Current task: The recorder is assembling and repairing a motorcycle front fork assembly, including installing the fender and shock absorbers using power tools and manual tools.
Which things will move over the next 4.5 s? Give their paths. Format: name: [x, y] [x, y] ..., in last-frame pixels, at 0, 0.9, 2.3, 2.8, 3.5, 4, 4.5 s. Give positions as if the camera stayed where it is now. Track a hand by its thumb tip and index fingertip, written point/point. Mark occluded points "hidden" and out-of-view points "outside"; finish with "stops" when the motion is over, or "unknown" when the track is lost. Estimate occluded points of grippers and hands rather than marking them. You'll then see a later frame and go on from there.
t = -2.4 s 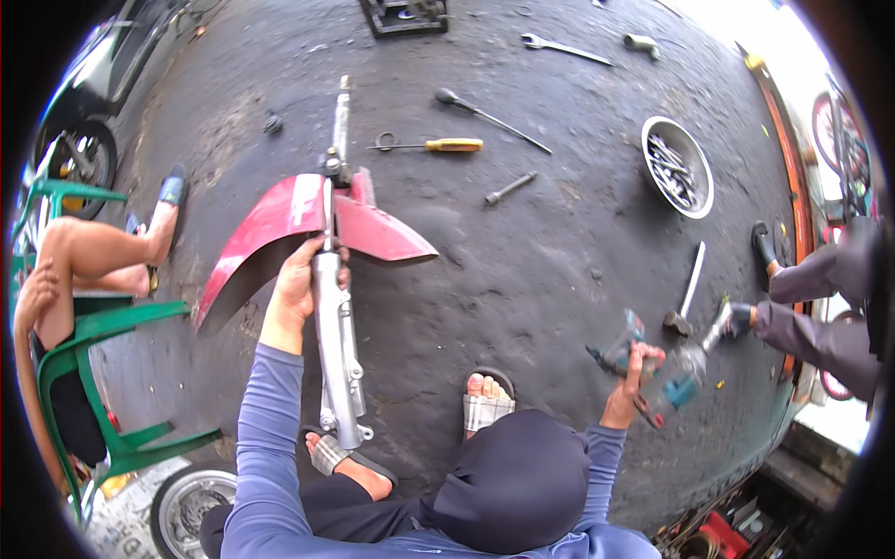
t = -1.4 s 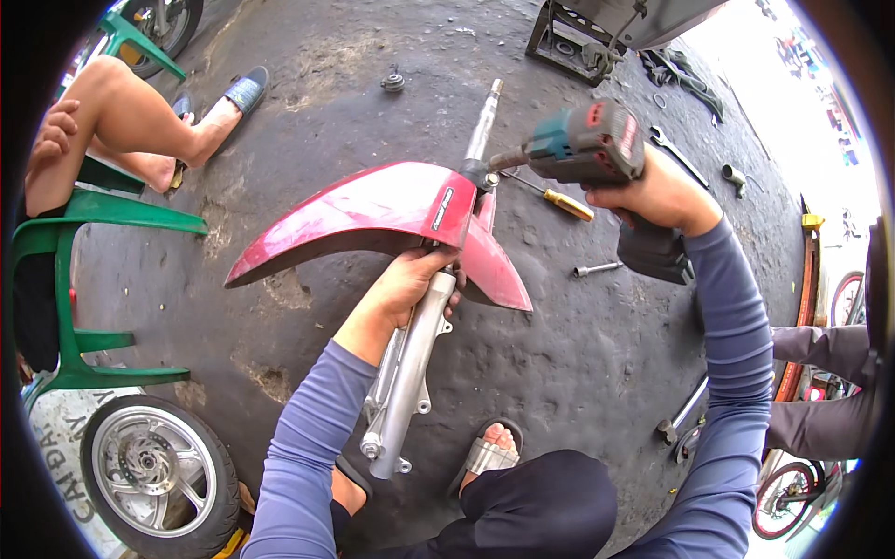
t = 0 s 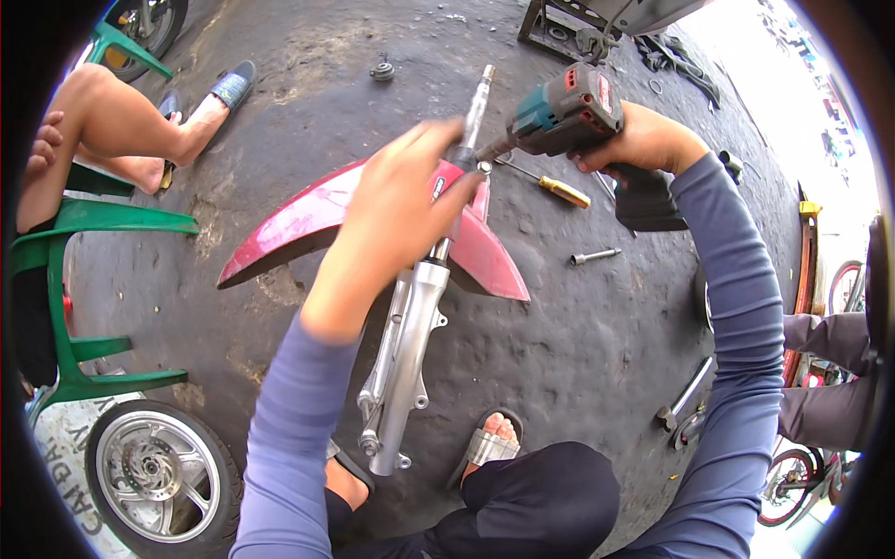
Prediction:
motorcycle front fork assembly with red fender: [445, 240] [445, 240] [432, 223] [428, 226] [433, 230] [427, 224] [436, 224]
teal and black cordless impact wrench: [594, 140] [596, 151] [577, 146] [575, 147] [594, 133] [572, 138] [581, 136]
left hand: [478, 165]/[460, 142] [461, 212]/[436, 195] [447, 287]/[437, 268] [447, 287]/[438, 271] [490, 148]/[487, 133] [446, 268]/[438, 259] [458, 267]/[449, 260]
right hand: [587, 171]/[575, 148] [592, 181]/[581, 163] [576, 181]/[573, 171] [578, 179]/[572, 169] [582, 160]/[576, 146] [577, 166]/[565, 141] [585, 166]/[577, 152]

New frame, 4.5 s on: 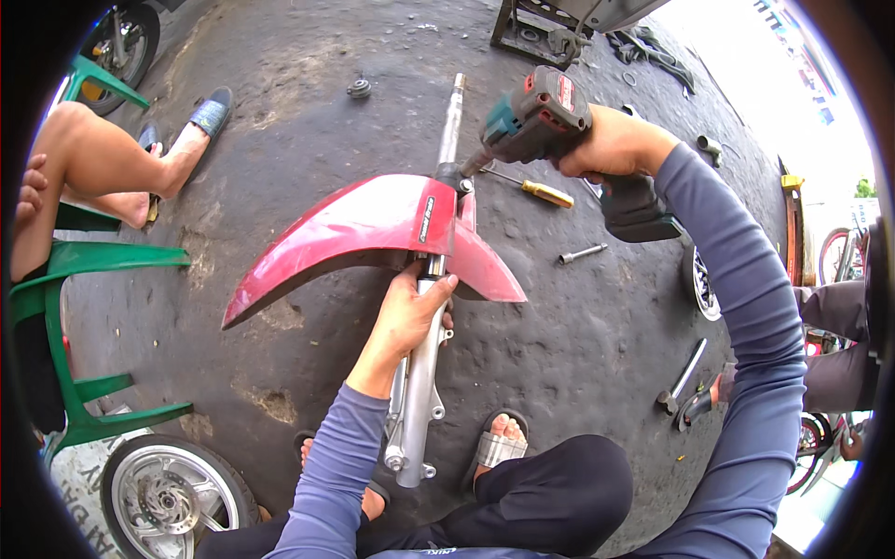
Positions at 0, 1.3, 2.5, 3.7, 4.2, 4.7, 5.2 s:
motorcycle front fork assembly with red fender: [431, 238] [414, 236] [414, 236] [356, 272] [454, 272] [497, 242] [529, 237]
teal and black cordless impact wrench: [566, 143] [608, 166] [654, 355] stops
silver axle rod: hidden hidden hidden [471, 375] [452, 330] [438, 298] [428, 274]
left hand: [457, 279]/[447, 273] [489, 149]/[478, 135] [376, 305]/[368, 299] [428, 267]/[428, 243] [451, 223]/[453, 199] [381, 231]/[384, 208] [379, 267]/[381, 271]
right hand: [573, 173]/[564, 159] [607, 202]/[608, 174] [605, 272]/[614, 268] [459, 276]/[463, 237] [487, 283]/[487, 241] [707, 293]/[720, 94] [591, 215]/[626, 135]

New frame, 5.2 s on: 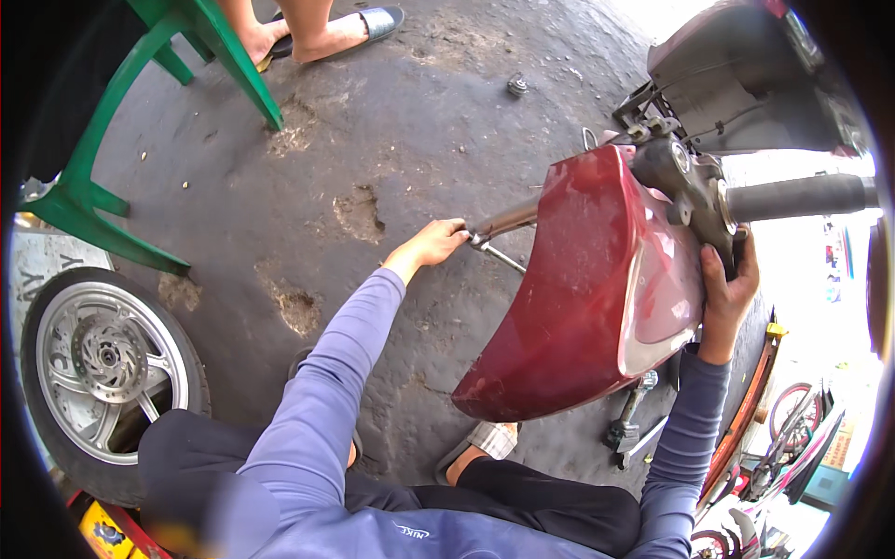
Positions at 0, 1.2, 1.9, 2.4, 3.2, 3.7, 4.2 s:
motorcycle front fork assembly with red fender: [615, 259] [582, 228] [591, 237] [562, 223] [568, 222] [593, 234] [635, 224]
silver axle rod: [502, 257] hidden [538, 281] [552, 283] [593, 289] [642, 283] [696, 307]
left hand: [465, 231]/[460, 236] [652, 89]/[640, 93] [647, 101]/[653, 95] [638, 83]/[642, 71] [633, 77]/[639, 66] [639, 89]/[641, 85] [640, 96]/[656, 88]
right hand: [705, 243]/[726, 215] [591, 270]/[591, 268] [526, 272]/[521, 277] [551, 278]/[547, 278] [608, 311]/[601, 309] [619, 302]/[636, 305] [687, 203]/[694, 182]

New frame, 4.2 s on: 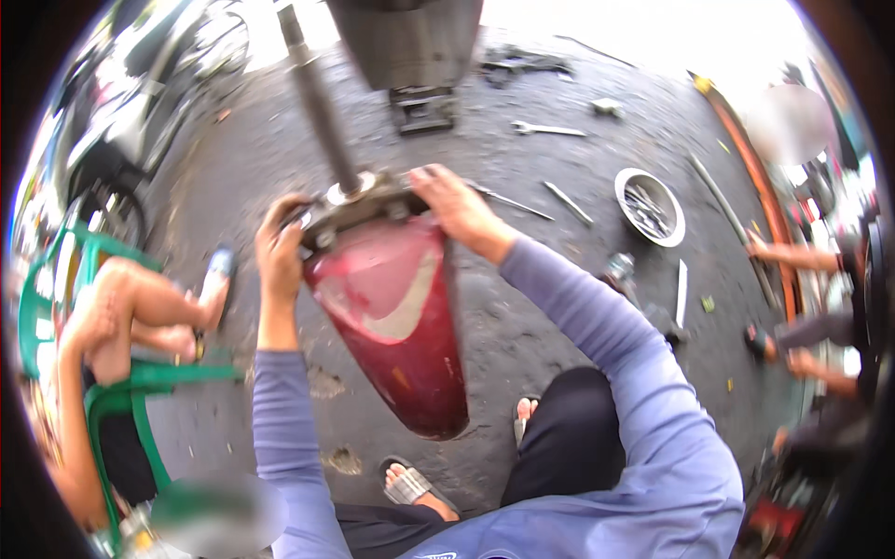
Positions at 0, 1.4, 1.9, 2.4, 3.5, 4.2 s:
motorcycle front fork assembly with red fender: [385, 279] [488, 299] [508, 326] [747, 423] stops
left hand: [303, 222]/[309, 194] [472, 318]/[477, 308] [498, 359]/[500, 347] [476, 389]/[467, 379] outside [780, 389]/[772, 389]
right hand: [425, 195]/[419, 171] [565, 235]/[546, 253] [586, 277]/[562, 287] [591, 457]/[599, 446] outside [806, 397]/[804, 398]

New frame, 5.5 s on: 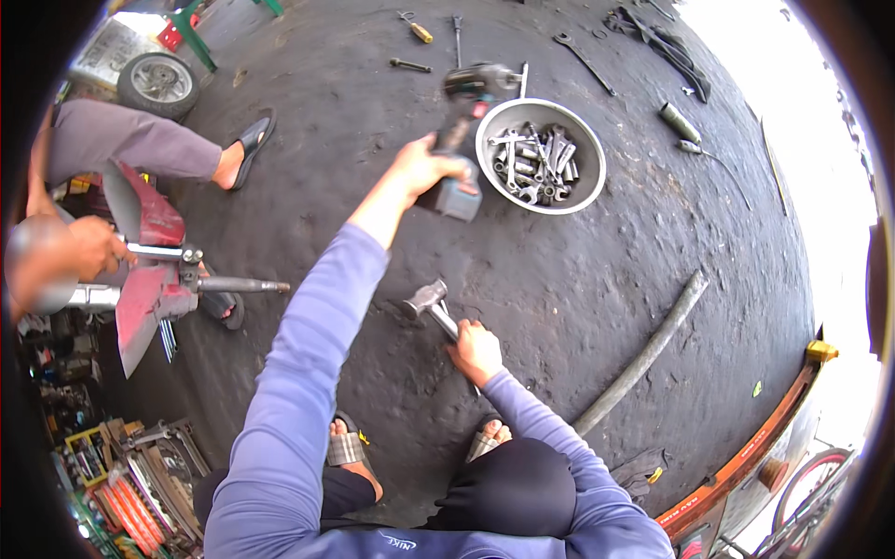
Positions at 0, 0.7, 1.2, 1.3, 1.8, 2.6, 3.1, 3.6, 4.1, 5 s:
teal and black cordless impact wrench: [461, 137] [522, 165] [493, 167] stops
steel-handled hammer: [441, 316] [467, 354] [387, 310] [392, 314] [402, 310] [312, 188] [246, 168] [308, 196] [320, 210] [274, 143]
thin dark metal punch: [477, 390] [477, 390] [299, 309] [262, 270] [237, 139] [238, 166] [236, 199] [238, 171] [224, 184] [240, 189]
left hand: [460, 165]/[447, 143] [498, 216]/[480, 183] [268, 334]/[281, 339] [224, 308]/[240, 323] [243, 142]/[241, 175] [250, 178]/[245, 204] [251, 188]/[255, 208] [254, 165]/[252, 189] [250, 170]/[239, 200] [263, 195]/[245, 214]
right hand: [447, 345]/[461, 328] [451, 359]/[456, 351] [391, 321]/[400, 325] [392, 313]/[403, 318] [393, 302]/[406, 313] [298, 203]/[320, 210] [218, 186]/[235, 178] [237, 148]/[242, 142] [241, 142]/[249, 133] [248, 158]/[262, 157]

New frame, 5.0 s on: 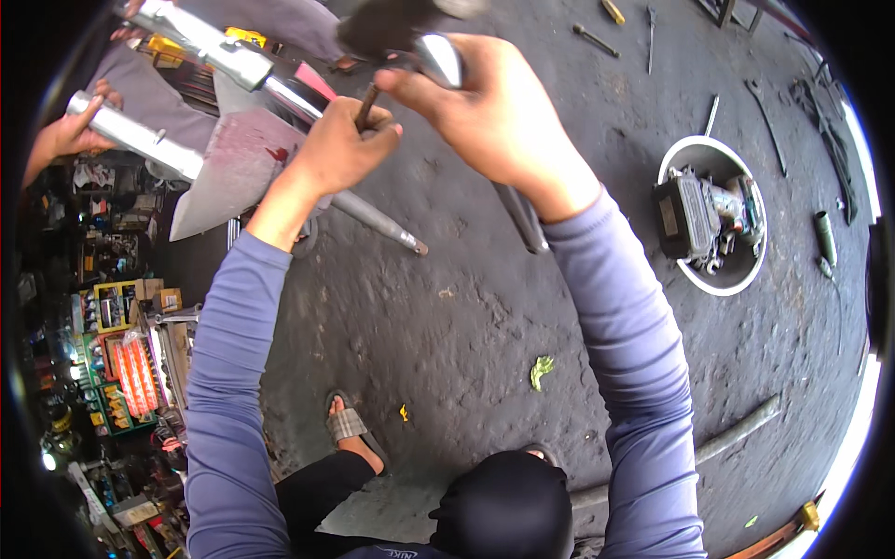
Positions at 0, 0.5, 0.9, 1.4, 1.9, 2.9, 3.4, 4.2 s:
steel-handled hammer: [447, 70] outside [603, 180] [438, 313] [280, 318] [240, 266] [481, 329] [477, 136]
thin dark metal punch: [366, 106] [379, 102] [290, 196] [247, 193] [261, 187] [320, 182] [372, 144] [350, 129]
left hand: [398, 128]/[366, 144] [398, 129]/[362, 135] [331, 197]/[314, 232] [254, 187]/[268, 200] [273, 186]/[287, 201] [331, 185]/[324, 187] [385, 147]/[371, 162] [374, 120]/[351, 155]
right hand: [400, 77]/[420, 83] outside [571, 193]/[593, 201] [410, 331]/[452, 334] [280, 344]/[301, 335] [244, 297]/[261, 283] [439, 332]/[476, 338] [427, 158]/[464, 179]

